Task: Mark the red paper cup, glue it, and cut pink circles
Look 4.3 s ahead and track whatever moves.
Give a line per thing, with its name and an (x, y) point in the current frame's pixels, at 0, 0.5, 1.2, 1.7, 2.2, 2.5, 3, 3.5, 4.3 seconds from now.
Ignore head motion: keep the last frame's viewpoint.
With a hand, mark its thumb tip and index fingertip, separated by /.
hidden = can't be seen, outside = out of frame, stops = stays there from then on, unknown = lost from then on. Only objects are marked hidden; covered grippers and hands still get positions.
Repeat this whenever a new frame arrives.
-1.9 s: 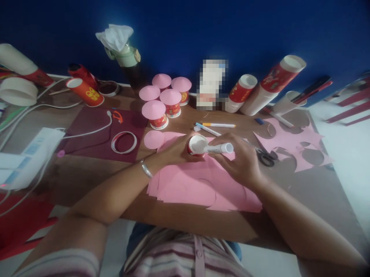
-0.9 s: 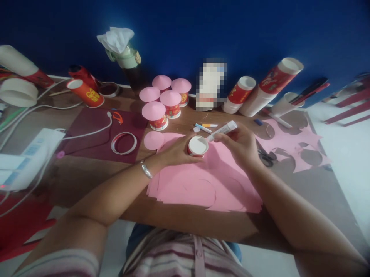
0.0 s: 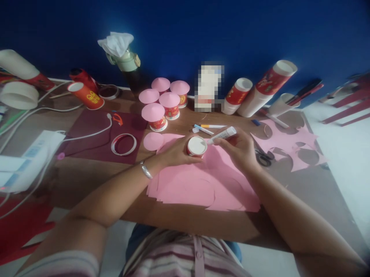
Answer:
white glue tube: (223, 135) (219, 125) (216, 125) (215, 126) (212, 126) stops
left hand: (205, 162)/(203, 142) (188, 138)/(196, 126) (213, 129)/(210, 122) (215, 130)/(211, 124) (211, 130)/(209, 123) (211, 129)/(207, 123) (207, 128)/(204, 121) (206, 128)/(204, 121) (198, 131)/(196, 126)
right hand: (213, 138)/(217, 138) (231, 119)/(224, 122) (232, 117)/(217, 129) (231, 120)/(226, 124) (225, 123)/(222, 128) (220, 131)/(221, 127) (220, 128)/(222, 126) (220, 127)/(218, 125) (218, 126)/(219, 126)

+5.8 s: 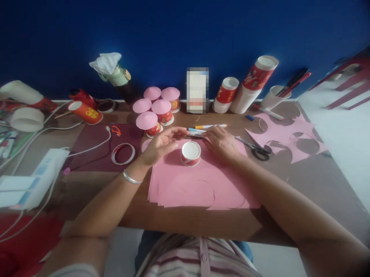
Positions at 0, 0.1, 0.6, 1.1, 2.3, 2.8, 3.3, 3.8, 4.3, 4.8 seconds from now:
left hand: (182, 144)/(186, 130) (183, 153)/(187, 133) (200, 164)/(197, 143) (199, 163)/(196, 143) (197, 162)/(196, 142) stops
right hand: (205, 138)/(203, 138) (205, 139)/(201, 138) (197, 154)/(194, 152) (192, 158)/(189, 160) (200, 150)/(204, 143) (199, 150)/(203, 144) (200, 151)/(202, 145) (211, 149)/(203, 145) (215, 148)/(200, 150) (215, 148)/(202, 150)

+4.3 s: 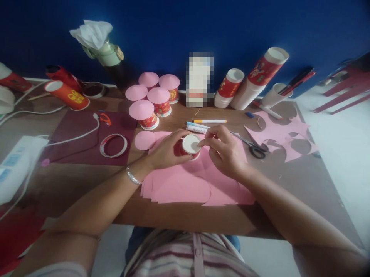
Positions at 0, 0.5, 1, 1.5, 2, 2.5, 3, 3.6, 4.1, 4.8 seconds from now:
right hand: (215, 144)/(199, 146) (214, 144)/(202, 146) (211, 148)/(199, 147) (209, 151)/(202, 153) (211, 142)/(206, 142) (214, 145)/(205, 143) (214, 143)/(200, 146) (215, 145)/(202, 147) (215, 145)/(201, 147) (218, 144)/(202, 142)

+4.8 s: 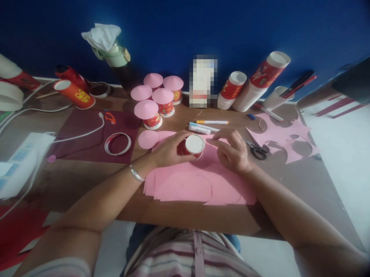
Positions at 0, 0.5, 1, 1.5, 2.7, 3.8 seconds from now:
left hand: (196, 158)/(197, 136) (197, 161)/(199, 135) (200, 142)/(199, 147) (201, 144)/(200, 150) (200, 153)/(201, 156) (200, 153)/(202, 153)
right hand: (220, 144)/(205, 141) (214, 145)/(206, 139) (191, 159)/(190, 137) (191, 161)/(190, 143) (191, 160)/(190, 141) (204, 150)/(196, 133)

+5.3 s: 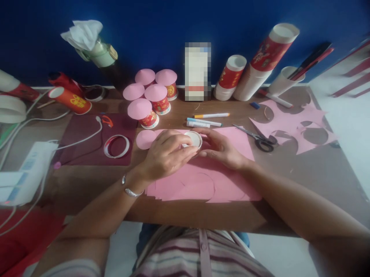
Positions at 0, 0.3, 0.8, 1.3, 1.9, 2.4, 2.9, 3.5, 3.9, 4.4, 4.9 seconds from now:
left hand: (193, 152)/(198, 149) (194, 151)/(198, 150) (193, 152)/(197, 151) (194, 152)/(194, 144) (195, 152)/(189, 127) (195, 151)/(189, 129) (197, 154)/(193, 131) (197, 155)/(195, 131) (198, 155)/(195, 132) (197, 155)/(194, 132) (182, 154)/(181, 127)
right hand: (198, 155)/(192, 132) (206, 148)/(204, 132) (206, 157)/(195, 159) (207, 155)/(193, 159) (207, 152)/(196, 153) (209, 149)/(198, 143) (198, 151)/(199, 125) (198, 148)/(198, 125) (198, 150)/(196, 126) (196, 152)/(197, 127) (210, 133)/(213, 135)

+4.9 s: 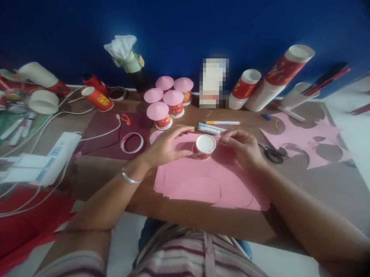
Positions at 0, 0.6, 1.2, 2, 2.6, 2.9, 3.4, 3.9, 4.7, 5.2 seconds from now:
white glue tube: (209, 130) (209, 130) (209, 130) (209, 130) (209, 130) (209, 130) (209, 130) (209, 130) (210, 129) (239, 121)
pink paper cone: (157, 138) (157, 138) (157, 138) (157, 138) (157, 138) (157, 138) (157, 138) (159, 140) (181, 122) (218, 122)
left hand: (193, 155)/(195, 131) (211, 159)/(212, 136) (210, 160)/(210, 134) (184, 158)/(180, 137) (209, 159)/(203, 129) (209, 158)/(202, 132) (205, 160)/(200, 130) (159, 148)/(163, 133) (175, 120)/(180, 120) (218, 125)/(224, 121)
right hand: (221, 138)/(224, 140) (212, 146)/(211, 130) (219, 135)/(218, 133) (227, 158)/(226, 146) (221, 162)/(227, 145) (220, 161)/(222, 145) (223, 157)/(221, 139) (214, 131)/(211, 127) (217, 129)/(213, 130) (233, 126)/(234, 138)

